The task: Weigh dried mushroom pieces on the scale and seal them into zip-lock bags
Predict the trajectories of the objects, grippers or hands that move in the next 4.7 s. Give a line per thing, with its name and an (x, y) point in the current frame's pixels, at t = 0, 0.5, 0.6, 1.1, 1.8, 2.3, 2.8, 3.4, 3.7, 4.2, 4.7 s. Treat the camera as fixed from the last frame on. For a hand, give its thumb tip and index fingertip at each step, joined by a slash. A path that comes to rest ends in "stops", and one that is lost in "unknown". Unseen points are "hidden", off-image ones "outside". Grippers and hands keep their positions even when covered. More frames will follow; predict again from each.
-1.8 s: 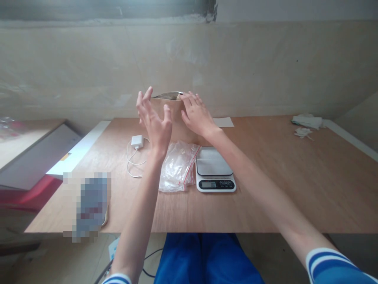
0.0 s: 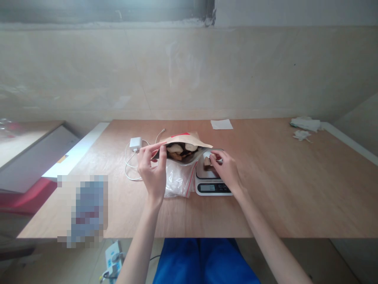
brown paper pouch: (182, 148) (182, 150) (181, 150) (181, 148) (186, 147) stops
round pale dried mushroom piece: hidden hidden hidden hidden hidden (199, 150) (232, 168) (224, 167) (219, 166) hidden hidden
oval pale dried mushroom piece: hidden hidden hidden hidden hidden hidden (188, 151) (188, 153) (188, 154) (189, 157) (192, 160)
left hand: (163, 148)/(165, 145) (165, 150)/(166, 147) (166, 151)/(167, 147) (171, 150)/(172, 146) (181, 151)/(181, 148) (181, 152)/(181, 147) (175, 149)/(176, 145) (175, 151)/(174, 147) (175, 152)/(175, 148) (179, 156)/(179, 150) (179, 157)/(180, 150)
right hand: (211, 156)/(210, 154) (209, 158)/(206, 161) (204, 159)/(202, 163) (200, 153)/(194, 151) (204, 151)/(197, 143) (202, 153)/(199, 148) (235, 179)/(233, 161) (229, 174)/(221, 166) (222, 173)/(217, 163) (198, 165)/(189, 157) (196, 163)/(190, 158)

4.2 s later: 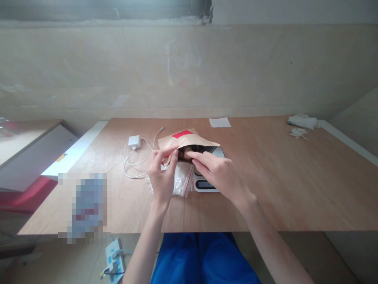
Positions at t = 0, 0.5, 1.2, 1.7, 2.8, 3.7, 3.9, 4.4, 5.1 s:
brown paper pouch: (186, 144) (186, 143) (185, 143) (186, 143) (177, 130) (184, 145) (185, 145) (177, 123) (171, 113)
oval pale dried mushroom piece: (187, 154) (190, 157) (203, 167) (202, 163) stops
left hand: (177, 153)/(177, 147) (177, 153)/(178, 147) (169, 142)/(170, 139) (169, 143)/(170, 140) (156, 126)/(153, 127) (169, 161)/(169, 161) (169, 158)/(169, 158) (157, 115)/(152, 112) (209, 170)/(209, 158)
right hand: (196, 162)/(187, 154) (194, 160)/(188, 155) (215, 175)/(211, 168) (222, 166)/(220, 157) (226, 174)/(220, 168) (184, 160)/(188, 167) (189, 161)/(190, 162) unknown

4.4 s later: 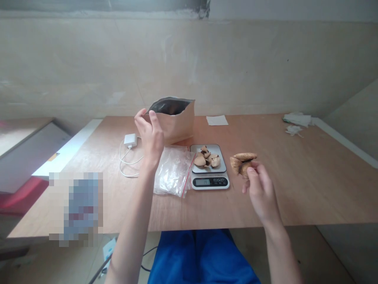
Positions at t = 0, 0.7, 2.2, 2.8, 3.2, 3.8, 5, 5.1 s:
brown paper pouch: (174, 121) (167, 110) stops
oval pale dried mushroom piece: (200, 160) (202, 162) (213, 168) (230, 153) (231, 154) (231, 153) (230, 151) (229, 150)
large brown dried mushroom piece: hidden (238, 165) (199, 164) stops
clear zip-lock bag with red seal: hidden hidden hidden hidden (176, 168) (171, 175) (174, 176) (174, 176)
left hand: (152, 113)/(148, 109) (206, 168)/(206, 156) (197, 185)/(191, 167) (187, 173)/(183, 169) (176, 171)/(177, 171) (170, 177)/(167, 173) (175, 181)/(174, 178) (175, 181)/(174, 178)

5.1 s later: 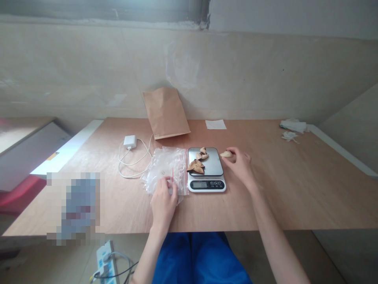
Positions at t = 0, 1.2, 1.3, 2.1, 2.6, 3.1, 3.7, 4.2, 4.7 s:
oval pale dried mushroom piece: (226, 154) (212, 161) (212, 161) (212, 161) (212, 161) (212, 161) (215, 161) (208, 157) (179, 177)
clear zip-lock bag with red seal: (172, 178) (179, 187) (183, 187) (174, 177) stops
left hand: (172, 183)/(172, 180) (178, 188)/(177, 182) (182, 190)/(181, 185) (161, 168)/(162, 172) (158, 169)/(163, 169) stops
right hand: (223, 157)/(225, 151) (184, 187)/(184, 180) (185, 185)/(186, 181) (223, 187)/(220, 185) (226, 191)/(222, 190) (218, 169)/(217, 159) (215, 163)/(212, 154) (206, 159)/(209, 148) (190, 158)/(184, 150)

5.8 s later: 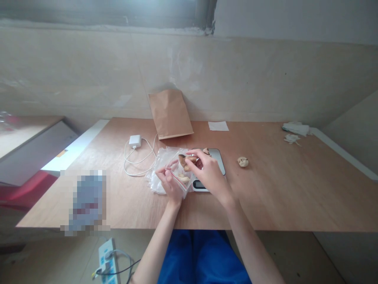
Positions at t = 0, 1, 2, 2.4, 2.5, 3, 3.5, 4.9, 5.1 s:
small jagged dried mushroom piece: (206, 151) (193, 157) (185, 168) (195, 180) (196, 182) (189, 191) stops
oval pale dried mushroom piece: (184, 179) (187, 183) (201, 186) (214, 195) (213, 198) (211, 199) stops
large brown dried mushroom piece: (188, 163) (184, 174) (192, 172) (201, 185) (202, 188) (201, 192) stops
clear zip-lock bag with red seal: (181, 175) (182, 176) (194, 178) (204, 186) (204, 188) (202, 191) stops
left hand: (166, 170)/(167, 170) (167, 171)/(170, 170) (172, 178)/(175, 174) (182, 173)/(185, 174) (180, 175)/(182, 177) (178, 179)/(179, 178) (179, 181)/(183, 182) (179, 183)/(181, 184) (183, 184)/(181, 185)
right hand: (189, 158)/(187, 154) (194, 158)/(195, 151) (208, 182)/(207, 175) (227, 181)/(218, 173) (228, 182)/(219, 176) (226, 179)/(217, 177) (223, 180)/(217, 181) (228, 181)/(221, 182) (223, 183)/(220, 183)

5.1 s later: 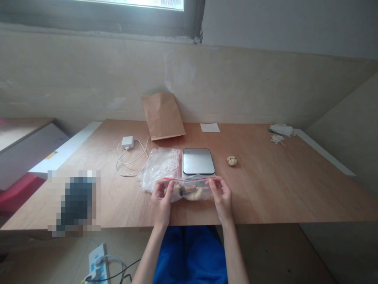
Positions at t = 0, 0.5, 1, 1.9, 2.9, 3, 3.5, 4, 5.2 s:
oval pale dried mushroom piece: (196, 194) (196, 193) (196, 195) (197, 197) (197, 199) (197, 200) (196, 201) (196, 201) (195, 205)
clear zip-lock bag with red seal: (191, 189) (191, 188) (190, 190) (191, 191) (191, 193) (192, 193) (193, 194) (191, 194) (191, 197)
left hand: (173, 182)/(172, 183) (172, 182)/(173, 183) (174, 183)/(171, 179) (178, 184)/(178, 182) (181, 186)/(180, 184) (181, 187)/(181, 184) (185, 189)/(186, 188) (184, 188)/(185, 189) (187, 191)/(188, 192)
right hand: (211, 180)/(209, 180) (210, 180)/(209, 180) (203, 183)/(203, 179) (206, 183)/(204, 182) (202, 186)/(202, 188) (202, 187)/(202, 188) (199, 188)/(197, 188) (198, 188)/(195, 188) (193, 190)/(191, 191)

